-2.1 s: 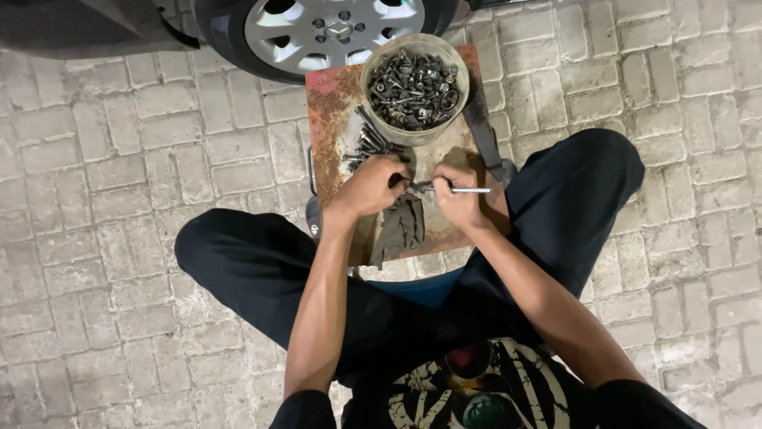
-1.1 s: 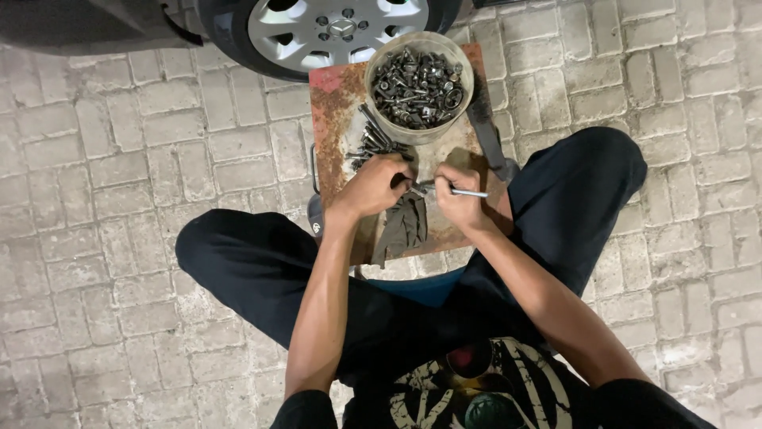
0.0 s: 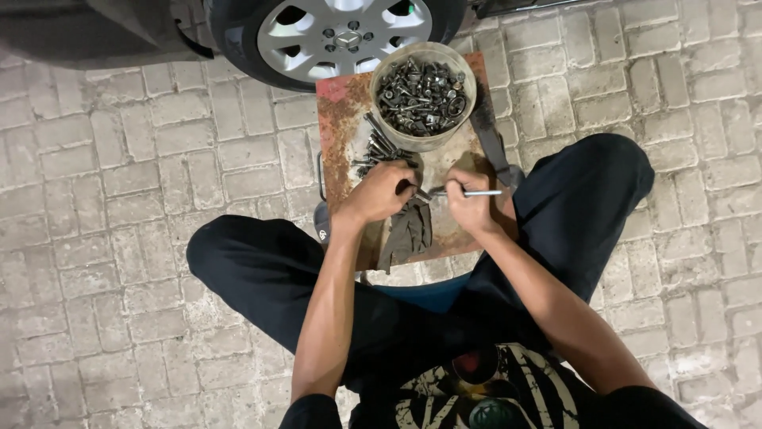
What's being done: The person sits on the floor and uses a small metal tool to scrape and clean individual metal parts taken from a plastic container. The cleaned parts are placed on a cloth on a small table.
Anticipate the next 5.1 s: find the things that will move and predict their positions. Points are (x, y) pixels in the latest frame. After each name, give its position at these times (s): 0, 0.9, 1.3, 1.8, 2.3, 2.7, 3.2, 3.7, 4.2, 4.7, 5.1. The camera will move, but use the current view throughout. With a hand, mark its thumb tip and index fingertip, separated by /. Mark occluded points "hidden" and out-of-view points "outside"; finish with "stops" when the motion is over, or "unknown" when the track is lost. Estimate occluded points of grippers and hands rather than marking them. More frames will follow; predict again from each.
thin silver metal scraping tool: (467, 193) (461, 194) (457, 194) (460, 191) (463, 193) (461, 189) (464, 188) (458, 191) (472, 185) (477, 183) (509, 152)
long dark metal bolt: (420, 193) (418, 193) (418, 193) (418, 192) (418, 192) (419, 190) (416, 190) (414, 190) (417, 179) (415, 165) (415, 165)
left hand: (413, 187)/(414, 187) (412, 186)/(414, 184) (411, 186)/(414, 182) (411, 186)/(413, 182) (413, 185)/(414, 181) (413, 182)/(414, 180) (414, 179)/(413, 178) (416, 179)/(416, 176) (410, 174)/(409, 174) (382, 160)/(379, 153) (377, 146)/(375, 139)
right hand: (450, 182)/(448, 196) (445, 179)/(443, 195) (443, 180)/(441, 195) (444, 179)/(442, 194) (443, 179)/(440, 193) (444, 176)/(441, 190) (446, 177)/(443, 191) (445, 180)/(443, 195) (457, 173)/(451, 187) (459, 171)/(450, 184) (482, 137)/(484, 164)

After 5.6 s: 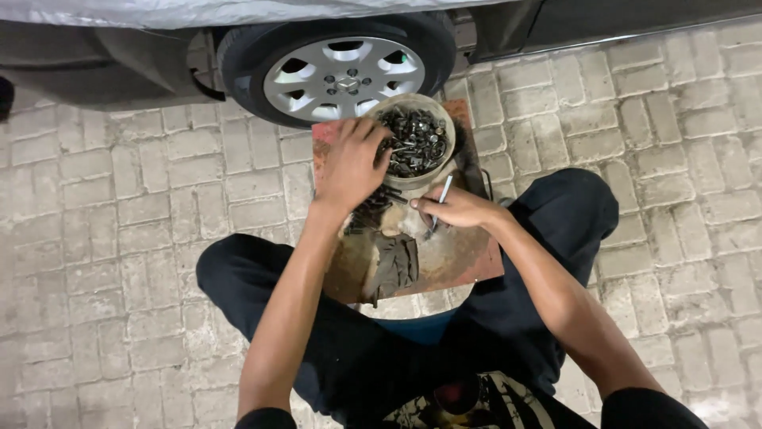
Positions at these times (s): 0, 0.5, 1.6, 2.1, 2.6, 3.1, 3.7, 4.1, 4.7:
small metal bolt: hidden hidden hidden (389, 213) (405, 230) (404, 228) (408, 219) (407, 222) (403, 227)
left hand: (388, 150)/(387, 141) (400, 147)/(406, 142) (398, 138)/(389, 138) (397, 218)/(391, 205) (407, 234)/(407, 230) (406, 226)/(405, 226) (406, 223)/(406, 216) (407, 227)/(405, 222) (404, 234)/(397, 226)
right hand: (418, 206)/(433, 226) (413, 210)/(430, 230) (410, 208)/(424, 228) (418, 196)/(407, 203) (432, 212)/(420, 220) (428, 213)/(417, 222) (433, 207)/(423, 216) (428, 197)/(421, 215) (422, 199)/(428, 224)

